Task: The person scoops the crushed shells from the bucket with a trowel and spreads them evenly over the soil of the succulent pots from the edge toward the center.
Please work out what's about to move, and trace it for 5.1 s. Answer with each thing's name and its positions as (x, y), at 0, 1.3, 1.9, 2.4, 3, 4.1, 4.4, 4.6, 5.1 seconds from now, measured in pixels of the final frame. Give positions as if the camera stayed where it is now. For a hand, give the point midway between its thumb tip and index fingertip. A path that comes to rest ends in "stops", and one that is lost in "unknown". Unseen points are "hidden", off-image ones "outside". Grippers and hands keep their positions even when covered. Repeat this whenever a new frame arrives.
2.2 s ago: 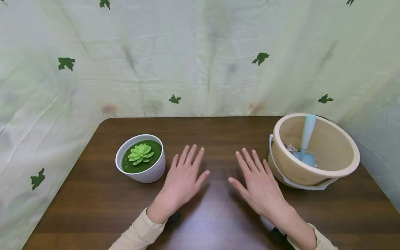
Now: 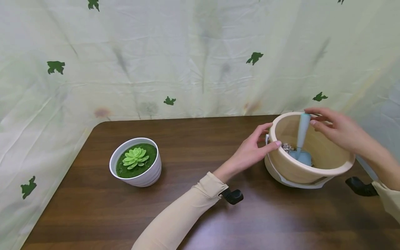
light blue trowel: (301, 144) (310, 131) (302, 134) (309, 144) (301, 146) (297, 145) (300, 144) (302, 143) (308, 138)
right hand: (301, 118) (320, 108) (306, 119) (308, 124) (298, 126) (300, 124) (306, 124) (311, 122) (327, 117)

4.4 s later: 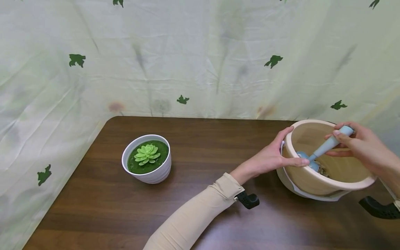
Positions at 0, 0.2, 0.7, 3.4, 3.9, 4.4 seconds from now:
light blue trowel: (319, 153) (322, 152) (329, 147) (336, 138) (321, 137) (304, 138)
scoop of crushed shells: hidden hidden (305, 151) (304, 135) (290, 135) (274, 139)
left hand: (293, 143) (292, 143) (293, 143) (241, 165) (212, 173) (181, 184)
right hand: (326, 133) (332, 131) (350, 127) (372, 131) (358, 131) (338, 131)

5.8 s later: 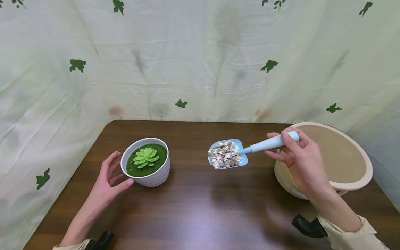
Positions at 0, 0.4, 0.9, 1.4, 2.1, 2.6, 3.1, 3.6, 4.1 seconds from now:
light blue trowel: (250, 149) (239, 152) (226, 150) (216, 147) (207, 137) (197, 136) (190, 136) (188, 134) (186, 133)
scoop of crushed shells: (224, 155) (215, 159) (203, 155) (193, 151) (185, 140) (176, 138) (171, 139) (169, 139) (167, 138)
left hand: (120, 164) (127, 158) (132, 157) stops
right hand: (277, 136) (263, 137) (248, 136) (236, 134) (226, 127) (216, 125) (207, 126) (203, 123) (200, 122)

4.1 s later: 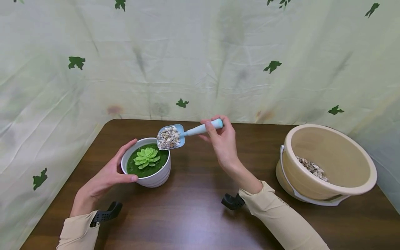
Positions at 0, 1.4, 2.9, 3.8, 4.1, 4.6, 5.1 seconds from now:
left hand: (132, 158) (134, 158) (135, 159) (138, 160) stops

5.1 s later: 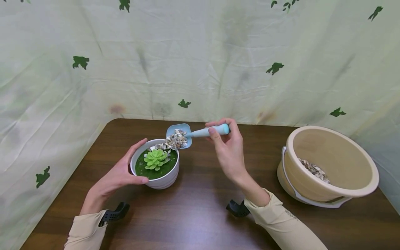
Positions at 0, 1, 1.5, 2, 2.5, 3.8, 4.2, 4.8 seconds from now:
scoop of crushed shells: (176, 141) (173, 143) (174, 145) (175, 146) (175, 146) (174, 146) (169, 149) (169, 149)
right hand: (207, 128) (208, 128) (210, 130) (213, 131) (211, 133) (208, 135) stops

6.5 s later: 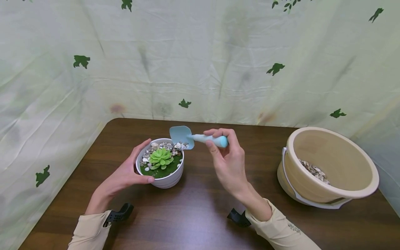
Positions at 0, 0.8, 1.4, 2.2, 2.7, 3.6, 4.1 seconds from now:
light blue trowel: (196, 138) (196, 136) (202, 134) (233, 130) (261, 134) (319, 132) (350, 134)
left hand: (146, 158) (146, 158) (146, 158) (132, 166) (127, 196) (196, 208) (231, 185)
right hand: (204, 141) (205, 140) (216, 134) (258, 125) (292, 131) (359, 125) (393, 122)

